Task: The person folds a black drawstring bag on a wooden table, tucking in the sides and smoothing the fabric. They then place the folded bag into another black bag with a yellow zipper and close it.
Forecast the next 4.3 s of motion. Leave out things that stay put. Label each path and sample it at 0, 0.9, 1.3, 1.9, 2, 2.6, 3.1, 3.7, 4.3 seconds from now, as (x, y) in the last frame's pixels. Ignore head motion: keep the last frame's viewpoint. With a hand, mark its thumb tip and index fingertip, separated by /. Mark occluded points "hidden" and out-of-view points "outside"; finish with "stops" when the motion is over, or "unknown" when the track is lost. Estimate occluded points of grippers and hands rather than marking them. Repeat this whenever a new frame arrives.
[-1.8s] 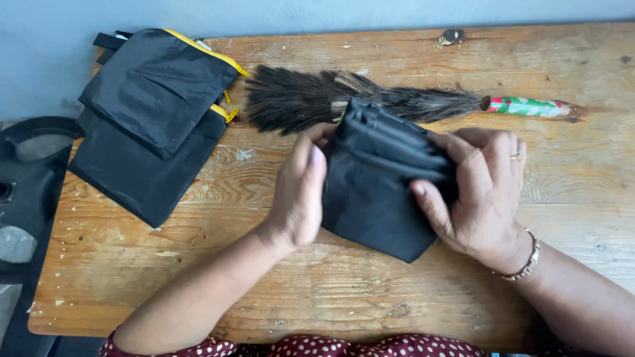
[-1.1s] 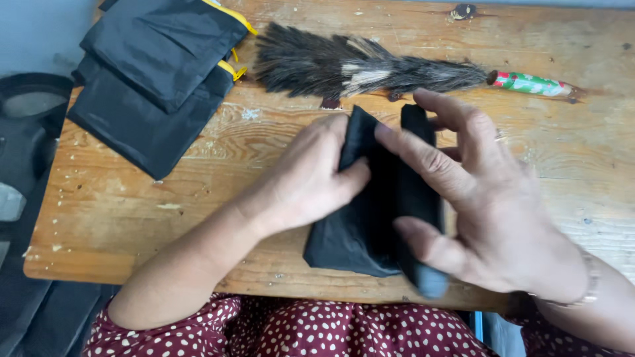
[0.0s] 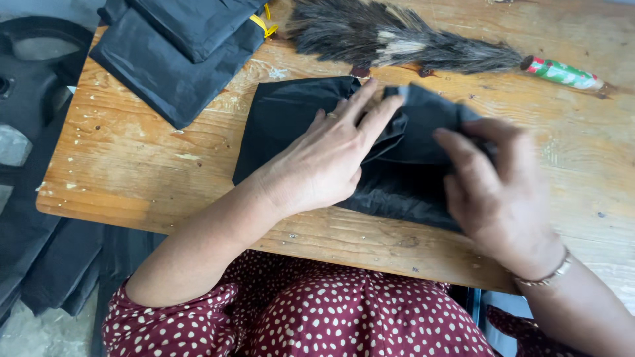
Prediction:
black fabric bag with yellow trim: (377, 159) (410, 159) (376, 146) (363, 147) (367, 147) (365, 150) (363, 144) (356, 141) (358, 149)
left hand: (348, 167)/(401, 102) (376, 135)/(396, 118) (324, 103)/(362, 59) (332, 95)/(366, 71) (332, 97)/(366, 71) (346, 112)/(370, 92) (357, 114)/(375, 98) (380, 145)/(404, 117) (411, 179)/(403, 107)
right hand: (462, 170)/(448, 136) (550, 151)/(524, 130) (400, 198)/(384, 176) (464, 154)/(473, 106) (417, 178)/(420, 125) (389, 193)/(412, 111) (365, 170)/(370, 162) (385, 179)/(372, 175) (427, 152)/(415, 158)

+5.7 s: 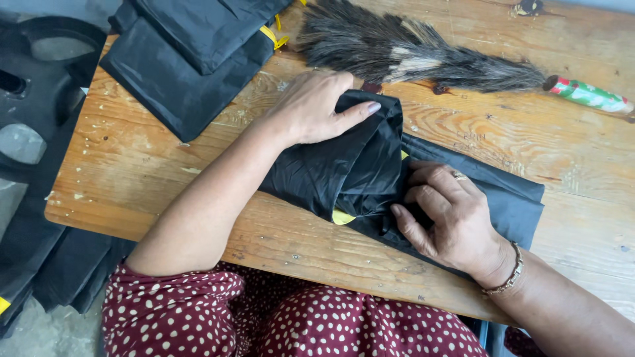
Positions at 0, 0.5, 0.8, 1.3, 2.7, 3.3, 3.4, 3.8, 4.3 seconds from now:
black fabric bag with yellow trim: (392, 178) (391, 178) (393, 182) (394, 182) (404, 175) stops
left hand: (378, 111)/(355, 103) (388, 110)/(348, 125) (389, 134)/(348, 132) (391, 149)/(347, 134) (406, 134)/(363, 107) (406, 139)/(363, 109) (408, 138)/(363, 106) (407, 131)/(397, 109) (407, 151)/(407, 101)
right hand: (397, 213)/(407, 206) (397, 195)/(400, 190) (395, 197)/(402, 193) (397, 198)/(405, 193) (384, 224)/(357, 202) (380, 232)/(352, 204) (379, 231)/(357, 206) (380, 227)/(358, 204) (406, 208)/(431, 205)

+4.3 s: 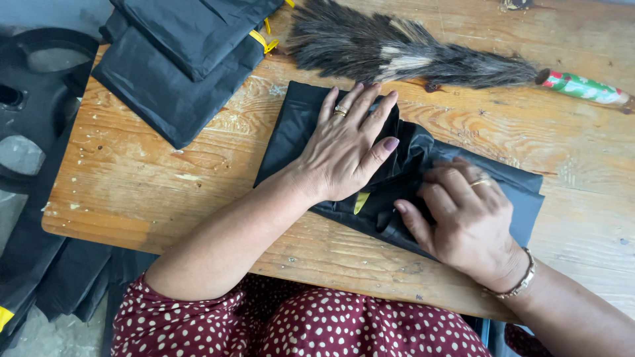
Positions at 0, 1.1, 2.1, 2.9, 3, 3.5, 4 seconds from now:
black fabric bag with yellow trim: (395, 174) (398, 173) (402, 171) (415, 158) (417, 155) (435, 156) (434, 154)
left hand: (398, 149)/(397, 99) (405, 173)/(421, 126) (414, 189)/(416, 133) (430, 195)/(456, 145) (438, 202)/(465, 153) (426, 217)/(454, 158) (450, 197)/(448, 152)
right hand: (399, 207)/(424, 203) (406, 219)/(388, 210) (404, 229)/(422, 151) (471, 224)/(460, 163) (478, 218)/(462, 159) (586, 205)/(559, 148) (557, 204)/(514, 167)

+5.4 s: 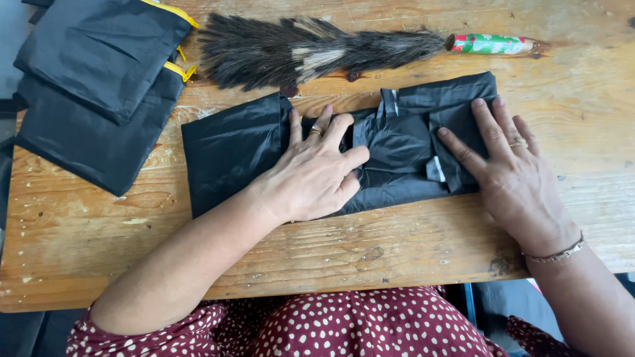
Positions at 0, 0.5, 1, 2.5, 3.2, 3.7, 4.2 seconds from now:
left hand: (359, 182)/(358, 170) (374, 187)/(396, 152) (382, 202)/(387, 155) (378, 200)/(376, 170) (382, 207)/(406, 165) (382, 205)/(405, 166) (386, 205)/(406, 152)
right hand: (490, 173)/(441, 136) (485, 172)/(436, 137) (479, 206)/(456, 130) (473, 173)/(503, 126) (474, 172)/(494, 141) (460, 164)/(503, 128) (468, 158)/(528, 110)

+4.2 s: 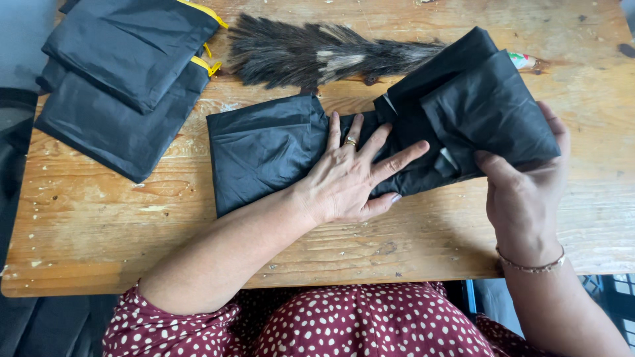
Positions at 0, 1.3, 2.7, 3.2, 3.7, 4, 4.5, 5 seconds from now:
black fabric bag with yellow trim: (377, 139) (321, 157) (311, 163) (309, 165) (306, 171) (302, 169) (301, 171) (295, 172)
left hand: (401, 204)/(426, 151) (311, 107)/(326, 90) (336, 138)/(302, 82) (330, 160)/(319, 125) (312, 165)/(305, 90) (313, 154)/(325, 120) (335, 162)/(338, 126) (325, 169)/(328, 123)
right hand: (482, 160)/(539, 118) (421, 180)/(405, 141) (389, 187)/(362, 149) (380, 197)/(368, 155) (360, 205)/(338, 176) (360, 203)/(337, 173) (367, 235)/(341, 180) (338, 193)/(335, 128)

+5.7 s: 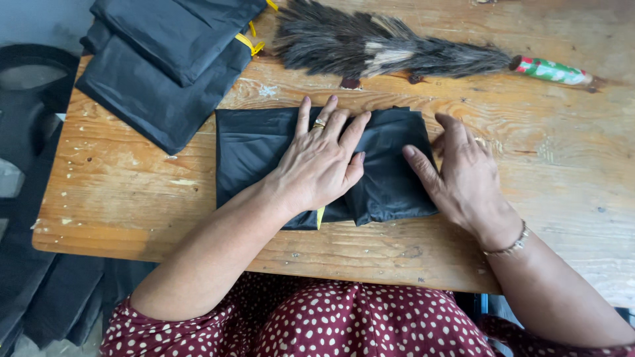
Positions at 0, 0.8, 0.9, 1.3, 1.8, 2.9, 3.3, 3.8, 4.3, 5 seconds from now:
black fabric bag with yellow trim: (327, 167) (370, 165) (374, 166) (366, 169) (363, 169) (387, 186) (389, 184) (393, 185) (401, 179) (403, 165)
left hand: (362, 164)/(368, 120) (391, 134)/(371, 94) (388, 130)/(366, 93) (384, 135)/(358, 96) (342, 168)/(344, 150) (396, 176)/(404, 137) (392, 174)/(399, 140) (393, 180)/(403, 139) (373, 174)/(341, 131) (341, 161)/(361, 140)
right hand: (408, 160)/(436, 124) (428, 139)/(460, 71) (426, 130)/(462, 73) (411, 171)/(426, 114) (421, 163)/(419, 116) (441, 179)/(412, 128) (462, 120)/(482, 92) (432, 154)/(435, 110) (445, 177)/(477, 119) (448, 166)/(482, 123)

